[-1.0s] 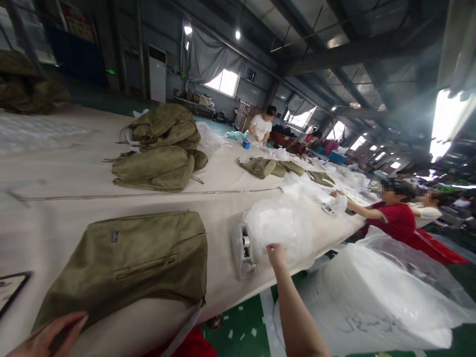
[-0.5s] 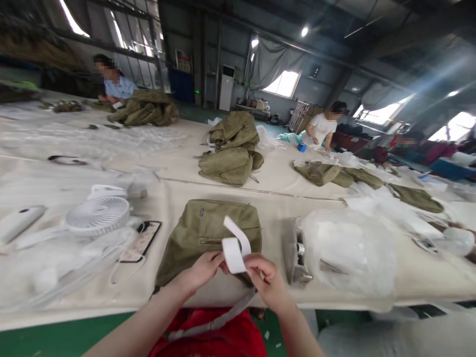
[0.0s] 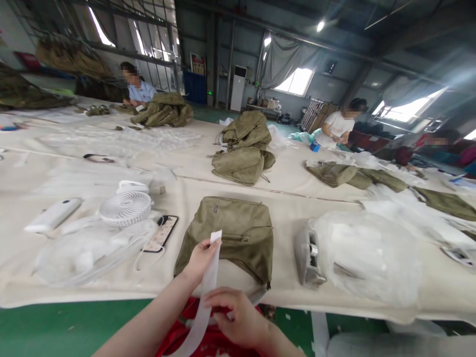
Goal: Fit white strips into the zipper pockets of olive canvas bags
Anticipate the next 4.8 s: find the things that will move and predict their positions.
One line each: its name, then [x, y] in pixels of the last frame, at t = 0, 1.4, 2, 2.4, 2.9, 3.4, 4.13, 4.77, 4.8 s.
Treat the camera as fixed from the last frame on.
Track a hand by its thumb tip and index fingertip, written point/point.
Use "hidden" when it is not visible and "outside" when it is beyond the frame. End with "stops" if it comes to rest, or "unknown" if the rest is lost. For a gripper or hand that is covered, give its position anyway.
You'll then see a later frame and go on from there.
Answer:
long white strip: [205, 297] [167, 327] [172, 319] [174, 314] [180, 306] [215, 273] [202, 297] stops
left hand: [221, 239]/[220, 246] [208, 277]/[200, 285] [208, 285]/[200, 291] [213, 284]/[203, 289] [222, 264]/[213, 273] [237, 257]/[226, 265] [240, 251]/[230, 260] [238, 246]/[232, 255] [237, 245]/[232, 254]
right hand: [223, 311]/[207, 301] [226, 270]/[225, 275] [232, 259]/[231, 258] [229, 258]/[230, 259] [225, 258]/[226, 260] [235, 242]/[240, 252] [246, 239]/[244, 245] [243, 245]/[240, 243] [243, 245]/[241, 242]

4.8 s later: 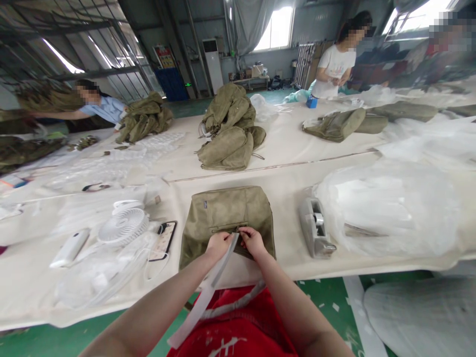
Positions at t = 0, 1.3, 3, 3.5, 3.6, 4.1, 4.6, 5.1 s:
long white strip: [206, 294] [236, 230] hidden [225, 253] [222, 258] [209, 284] [215, 285] [216, 281]
piece of clear tape: hidden hidden [321, 230] [330, 250] [326, 258] [312, 269] [235, 236] hidden
left hand: [234, 235]/[232, 244] [236, 230]/[236, 232] unknown
right hand: [241, 233]/[239, 231] [239, 230]/[239, 235] [329, 233]/[328, 240] [334, 251]/[330, 257] [331, 256]/[330, 262] [315, 270]/[313, 277] [235, 239]/[236, 247] [238, 242]/[239, 248]

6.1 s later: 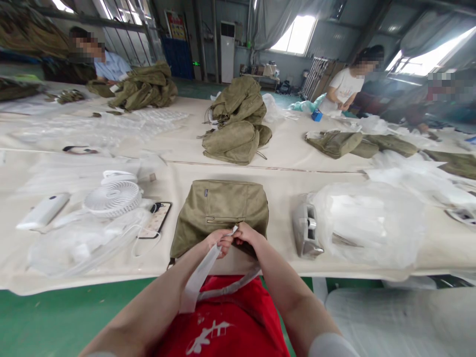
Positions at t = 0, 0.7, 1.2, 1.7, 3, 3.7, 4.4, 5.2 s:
long white strip: [201, 274] [229, 230] [198, 285] [191, 275] [202, 249] [203, 249] [205, 252] [195, 258]
left hand: [234, 233]/[237, 240] [227, 236]/[229, 236] [227, 232]/[228, 238] [219, 233]/[227, 250] [168, 274]/[169, 286] [173, 272]/[165, 285] [172, 278]/[168, 291] [167, 266]/[169, 275]
right hand: [232, 238]/[233, 240] [230, 226]/[234, 234] [229, 232]/[229, 238] [229, 226]/[225, 229] [167, 276]/[171, 279] [176, 269]/[176, 275] [179, 278]/[182, 278] [182, 266]/[181, 269]

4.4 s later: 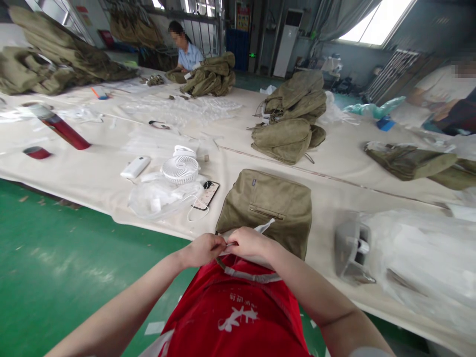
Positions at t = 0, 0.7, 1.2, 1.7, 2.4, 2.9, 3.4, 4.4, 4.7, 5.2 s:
olive canvas shoulder bag: [267, 211] [267, 211] [267, 211] [263, 211] [372, 150] [273, 210] [272, 207] [262, 213] stops
short white strip piece: hidden hidden [198, 232] [206, 232] hidden hidden [234, 224] [273, 238] [275, 239] [279, 236]
left hand: [224, 248]/[220, 257] [225, 237]/[223, 244] [208, 233]/[203, 241] [215, 233]/[211, 238] unknown
right hand: [228, 250]/[230, 251] [233, 241]/[231, 243] [302, 227]/[303, 223] [297, 238]/[298, 242] [377, 150]/[367, 138] [246, 223]/[246, 219] [290, 217]/[292, 216] [283, 234]/[282, 236] [284, 233]/[282, 235] [288, 233]/[286, 240]

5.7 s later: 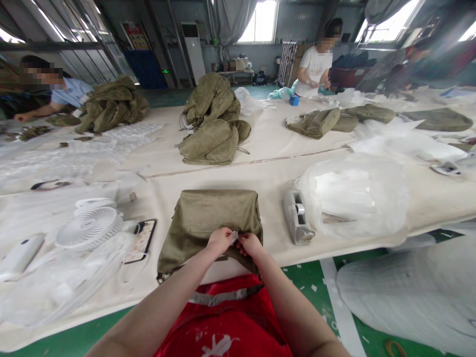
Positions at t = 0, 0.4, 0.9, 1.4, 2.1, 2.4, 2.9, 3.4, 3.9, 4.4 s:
piece of clear tape: hidden hidden hidden hidden hidden hidden hidden hidden [304, 224] [308, 239]

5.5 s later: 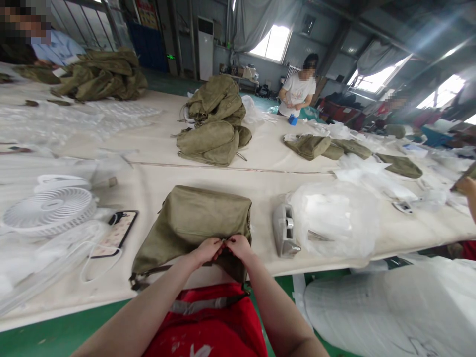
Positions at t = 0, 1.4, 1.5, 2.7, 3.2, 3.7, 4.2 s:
short white strip piece: [224, 242] [224, 244] [224, 245] [221, 247] [222, 246] [219, 252] [220, 247]
left hand: [225, 241]/[223, 249] [223, 240]/[223, 251] [223, 241]/[223, 251] [223, 243]/[222, 251] [225, 242]/[223, 252] [214, 242]/[218, 260] [224, 249]/[220, 255]

